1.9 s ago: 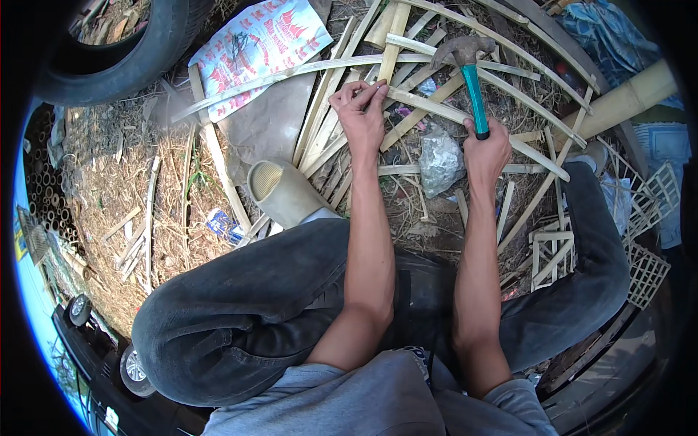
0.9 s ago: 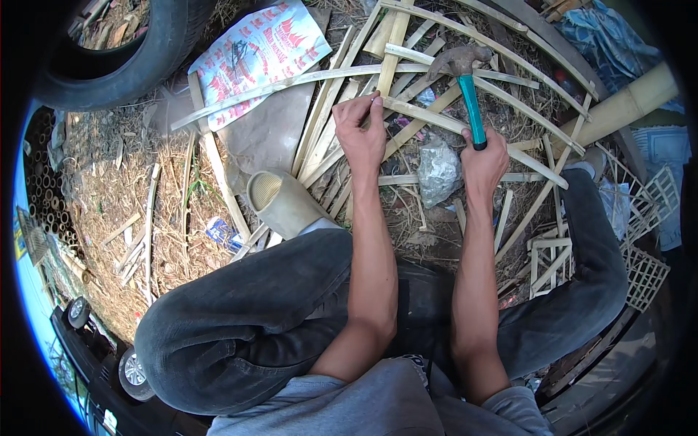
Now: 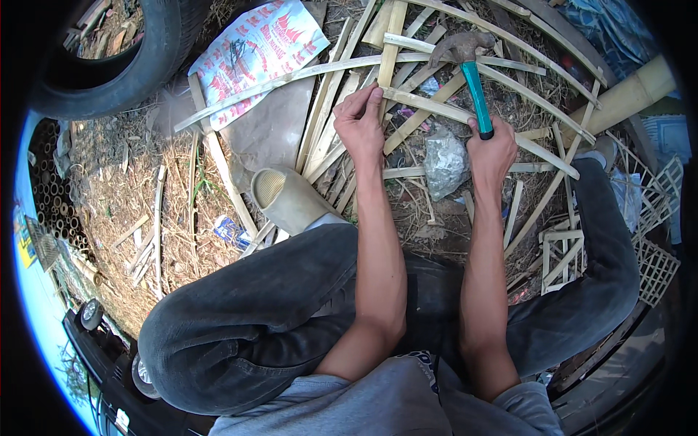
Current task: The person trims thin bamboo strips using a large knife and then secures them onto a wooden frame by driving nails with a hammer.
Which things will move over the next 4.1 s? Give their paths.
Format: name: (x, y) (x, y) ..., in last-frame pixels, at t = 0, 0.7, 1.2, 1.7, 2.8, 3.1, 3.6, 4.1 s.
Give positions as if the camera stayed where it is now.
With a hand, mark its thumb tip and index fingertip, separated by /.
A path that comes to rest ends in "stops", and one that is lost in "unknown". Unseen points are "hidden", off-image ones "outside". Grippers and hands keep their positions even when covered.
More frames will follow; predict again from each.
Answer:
claw hammer with teal handle: (478, 94) (477, 95) (480, 96) (485, 105) (489, 102) (512, 101) (488, 88) (481, 91)
ladder-like bamboo frame: (513, 41) (514, 44) (499, 36) (499, 38) (477, 34) (480, 36) (493, 37) (513, 43)
left hand: (379, 92)/(374, 86) (379, 94)/(374, 88) (379, 95)/(366, 81) (383, 95)/(376, 87) (397, 94)/(396, 89) (409, 98)/(411, 91) (394, 97)/(390, 91) (386, 94)/(380, 88)
right hand: (474, 121)/(484, 123) (474, 121)/(485, 121) (474, 122)/(487, 122) (468, 120)/(483, 135) (468, 118)/(491, 123) (486, 118)/(517, 125) (465, 120)/(493, 117) (459, 119)/(484, 119)

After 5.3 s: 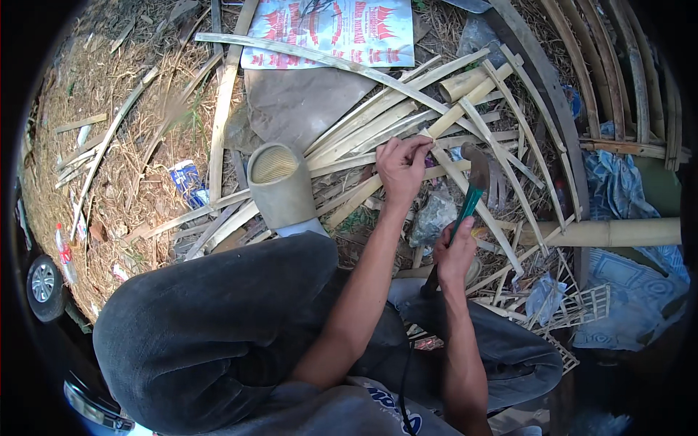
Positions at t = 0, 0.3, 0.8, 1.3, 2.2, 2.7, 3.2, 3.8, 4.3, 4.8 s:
claw hammer with teal handle: (467, 210) (449, 204) (438, 203) (478, 199) (480, 186) (448, 206) (451, 206) (470, 210) (499, 204) (508, 220)
thin curved bamboo strip: (478, 204) (481, 207) (480, 206) (474, 200) (481, 204) (483, 206) (482, 206) (484, 208) (485, 208) (484, 217)
ladder-like bamboo frame: (528, 136) (530, 139) (529, 137) (528, 137) (529, 136) (529, 134) (529, 133) (534, 147) (541, 158) (530, 153)
left hand: (428, 147)/(427, 139) (429, 145)/(423, 135) (424, 142)/(419, 134) (432, 142)/(426, 132) (431, 144)/(432, 136) (433, 142)/(433, 136) (432, 142)/(432, 138) (429, 139)/(427, 132) (427, 133)/(421, 123) (422, 131)/(417, 120)
right hand: (468, 216)/(445, 237) (454, 209)/(431, 232) (443, 207)/(422, 231) (459, 189)/(471, 187) (477, 175)/(468, 186) (456, 208)/(430, 229) (456, 211)/(429, 231) (450, 199)/(447, 226) (480, 206)/(487, 218) (493, 222)/(495, 232)

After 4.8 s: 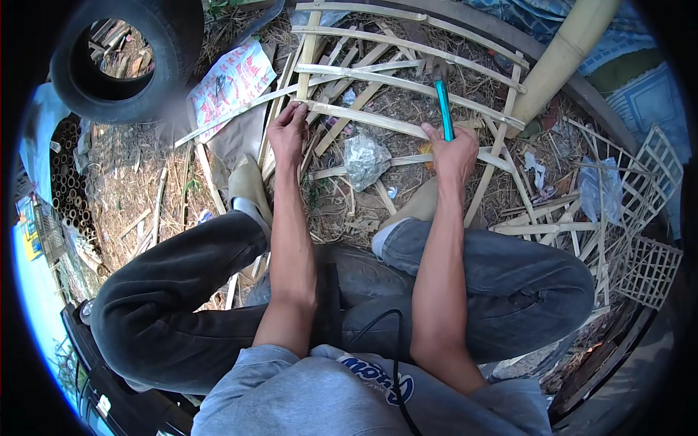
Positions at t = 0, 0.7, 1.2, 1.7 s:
claw hammer with teal handle: (446, 118) (514, 161) (521, 180) (506, 203)
thin curved bamboo strip: (417, 131) (404, 136) (415, 158) (395, 181)
ladder-like bamboo frame: (417, 49) (407, 47) (406, 66) (412, 90)
left hand: (304, 106)/(303, 102) (303, 108)/(303, 104) (314, 124)/(314, 120) (308, 140)/(309, 136)
right hand: (428, 129)/(446, 138) (491, 161)/(506, 169) (506, 196)/(515, 203) (481, 221)/(502, 218)

